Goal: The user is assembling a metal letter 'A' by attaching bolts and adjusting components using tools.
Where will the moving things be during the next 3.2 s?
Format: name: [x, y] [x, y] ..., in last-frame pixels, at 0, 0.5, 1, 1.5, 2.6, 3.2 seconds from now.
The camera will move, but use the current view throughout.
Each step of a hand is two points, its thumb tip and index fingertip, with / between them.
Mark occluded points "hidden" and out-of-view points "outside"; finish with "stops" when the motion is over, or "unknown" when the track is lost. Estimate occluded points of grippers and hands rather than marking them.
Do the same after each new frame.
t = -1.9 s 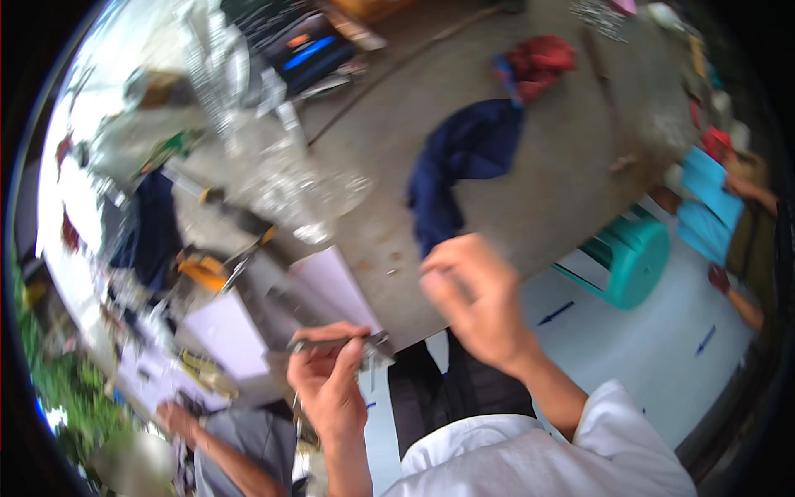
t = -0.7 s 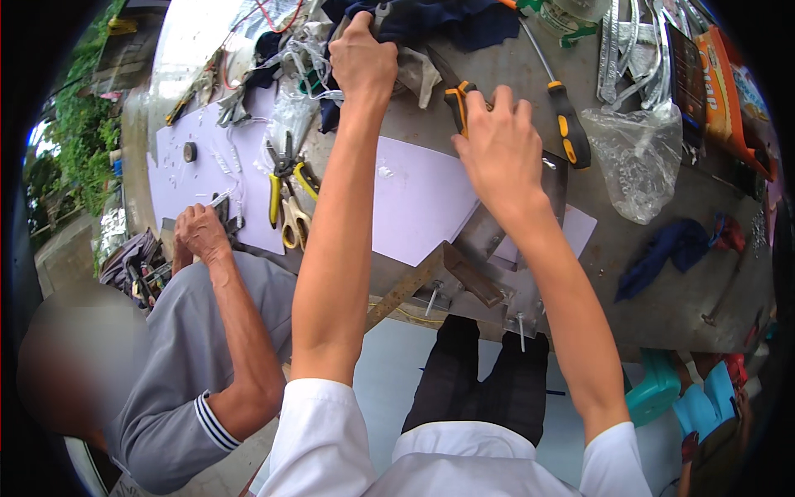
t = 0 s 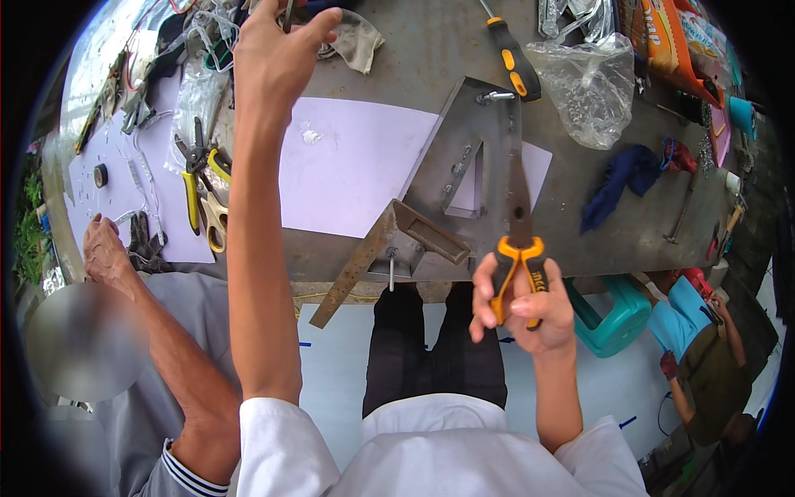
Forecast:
small steel open-end wrench: [288, 15] [383, 98] [400, 117] [400, 121] [437, 43] [424, 44]
orange and black long-nose pliers: [519, 246] [561, 173] [552, 132] [590, 187] [543, 126] [532, 119]
left hand: [330, 14]/[313, 9] [426, 112]/[401, 110] [428, 129]/[410, 124] [436, 120]/[420, 118] [460, 62]/[456, 56] [445, 60]/[444, 49]
right hand: [522, 308]/[486, 253] [569, 210]/[569, 181] [584, 164]/[579, 136] [598, 212]/[596, 182] [566, 160]/[563, 139] [560, 154]/[556, 131]

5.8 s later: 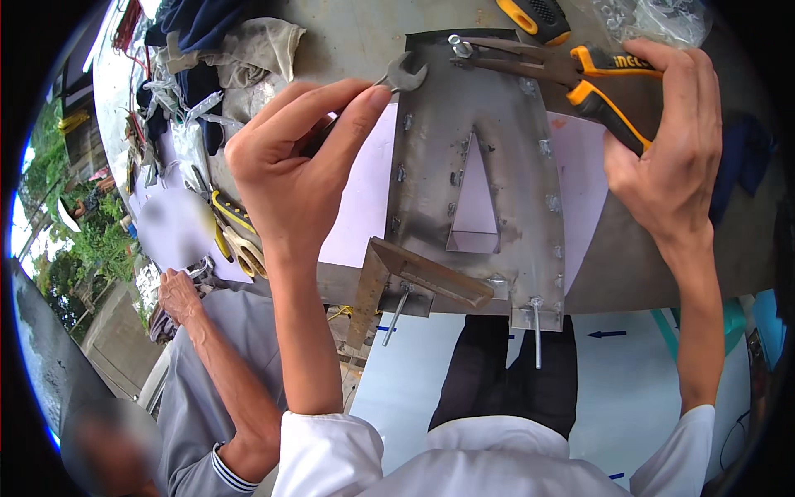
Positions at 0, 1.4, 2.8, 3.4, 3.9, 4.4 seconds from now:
small steel open-end wrench: [363, 104] [421, 36] [408, 72] [380, 44] [388, 91] [408, 95]
left hand: [375, 89]/[366, 85] [407, 29]/[384, 14] [407, 76]/[386, 73] [372, 50]/[336, 42] [395, 93]/[378, 87] [421, 94]/[399, 103]

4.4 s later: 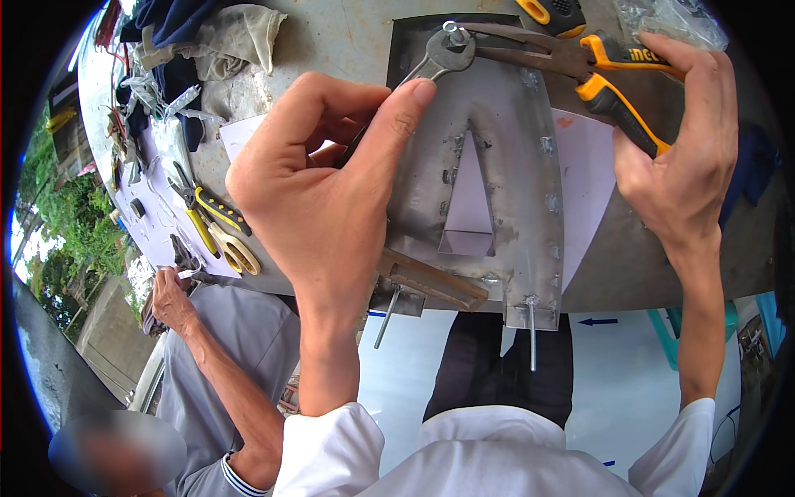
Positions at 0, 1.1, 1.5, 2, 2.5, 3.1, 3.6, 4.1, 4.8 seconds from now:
small steel open-end wrench: [400, 89] [396, 71] [403, 73] [396, 89] [394, 85] [405, 66] [416, 63] [346, 105] [377, 143]
orange and black long-nose pliers: [589, 68] [594, 67] [598, 72] [601, 73] [600, 70] [613, 70] [626, 73] [610, 77] [599, 76]
metal letter A with bolts: [468, 185] [464, 182] [474, 181] [465, 188] [464, 185] [476, 181] [489, 176] [511, 204] [503, 210]
left hand: [415, 89]/[390, 98] [395, 78]/[382, 83] [402, 81]/[388, 78] [401, 95]/[380, 83] [396, 95]/[376, 81] [408, 82]/[373, 85] [415, 79]/[395, 65] [353, 114]/[339, 137] [384, 141]/[356, 145]
right hand: [651, 108]/[642, 33] [655, 106]/[647, 35] [659, 113]/[658, 46] [664, 111]/[655, 46] [672, 118]/[658, 46] [675, 112]/[666, 45] [658, 106]/[651, 33] [642, 103]/[633, 28] [635, 153]/[634, 84]

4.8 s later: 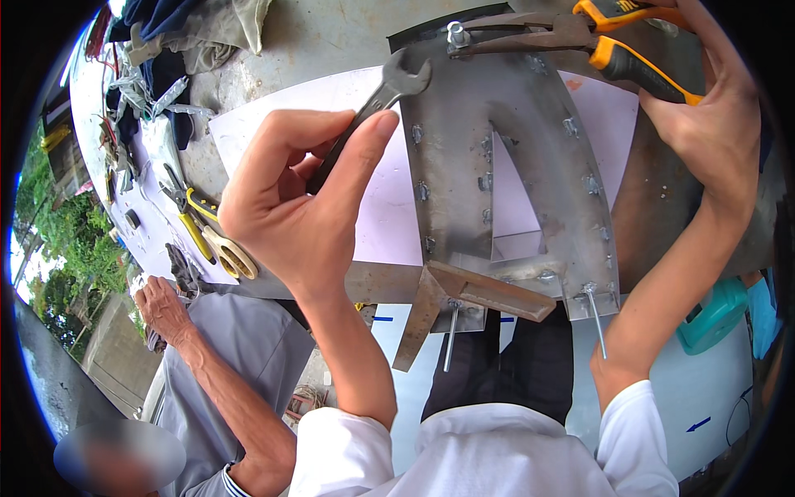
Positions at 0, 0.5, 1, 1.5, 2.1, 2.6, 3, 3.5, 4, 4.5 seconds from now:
small steel open-end wrench: [368, 114] [385, 92] [374, 73] [378, 74] [372, 48] [395, 39] [387, 49] [381, 103] [399, 113] [399, 112]
orange and black long-nose pliers: [594, 35] [604, 40] [595, 44] [603, 57] [608, 46] [618, 54] [613, 53] [611, 41] [601, 44] [604, 43]
metal letter A with bolts: [509, 183] [517, 183] [516, 186] [523, 189] [506, 179] [517, 176] [503, 182] [490, 181] stops
left hand: [375, 112]/[345, 118] [392, 97]/[369, 80] [379, 91]/[348, 84] [376, 89]/[344, 60] [302, 79]/[323, 34] [334, 69]/[343, 23] [357, 75]/[352, 28] [376, 109]/[353, 100] [392, 125]/[375, 121] [392, 122]/[373, 119]
right hand: [640, 112]/[630, 40] [655, 117]/[647, 49] [657, 112]/[651, 49] [661, 115]/[656, 55] [661, 114]/[657, 55] [678, 121]/[678, 67] [672, 123]/[673, 71] [664, 114]/[662, 57] [668, 115]/[669, 62] [670, 114]/[670, 58]

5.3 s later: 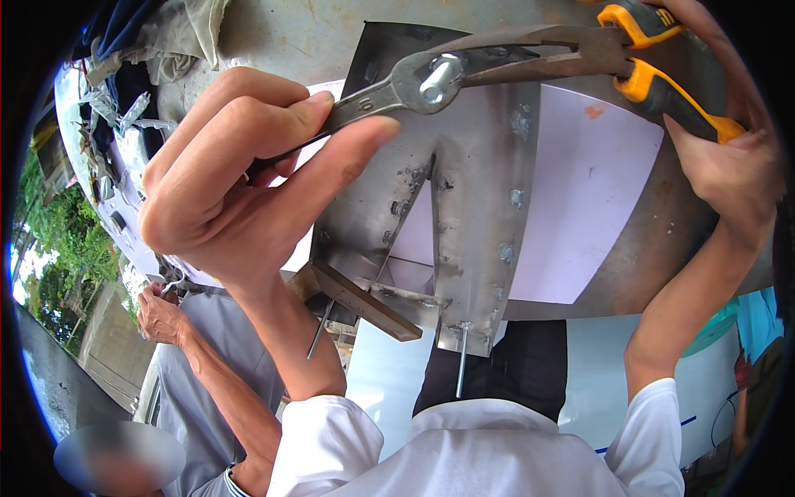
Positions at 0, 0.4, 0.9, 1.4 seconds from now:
small steel open-end wrench: [348, 109] [350, 113] [314, 92] [281, 84]
orange and black long-nose pliers: [626, 53] [625, 58] [712, 125] [699, 129]
metal letter A with bolts: [420, 209] [418, 210] [418, 204] [454, 195]
left hand: [358, 123]/[309, 111] [367, 122]/[313, 104] [331, 98]/[293, 91] [378, 70]/[325, 3]
right hand: [690, 144]/[703, 90] [699, 156]/[715, 103] [718, 170]/[742, 118] [699, 165]/[724, 132]

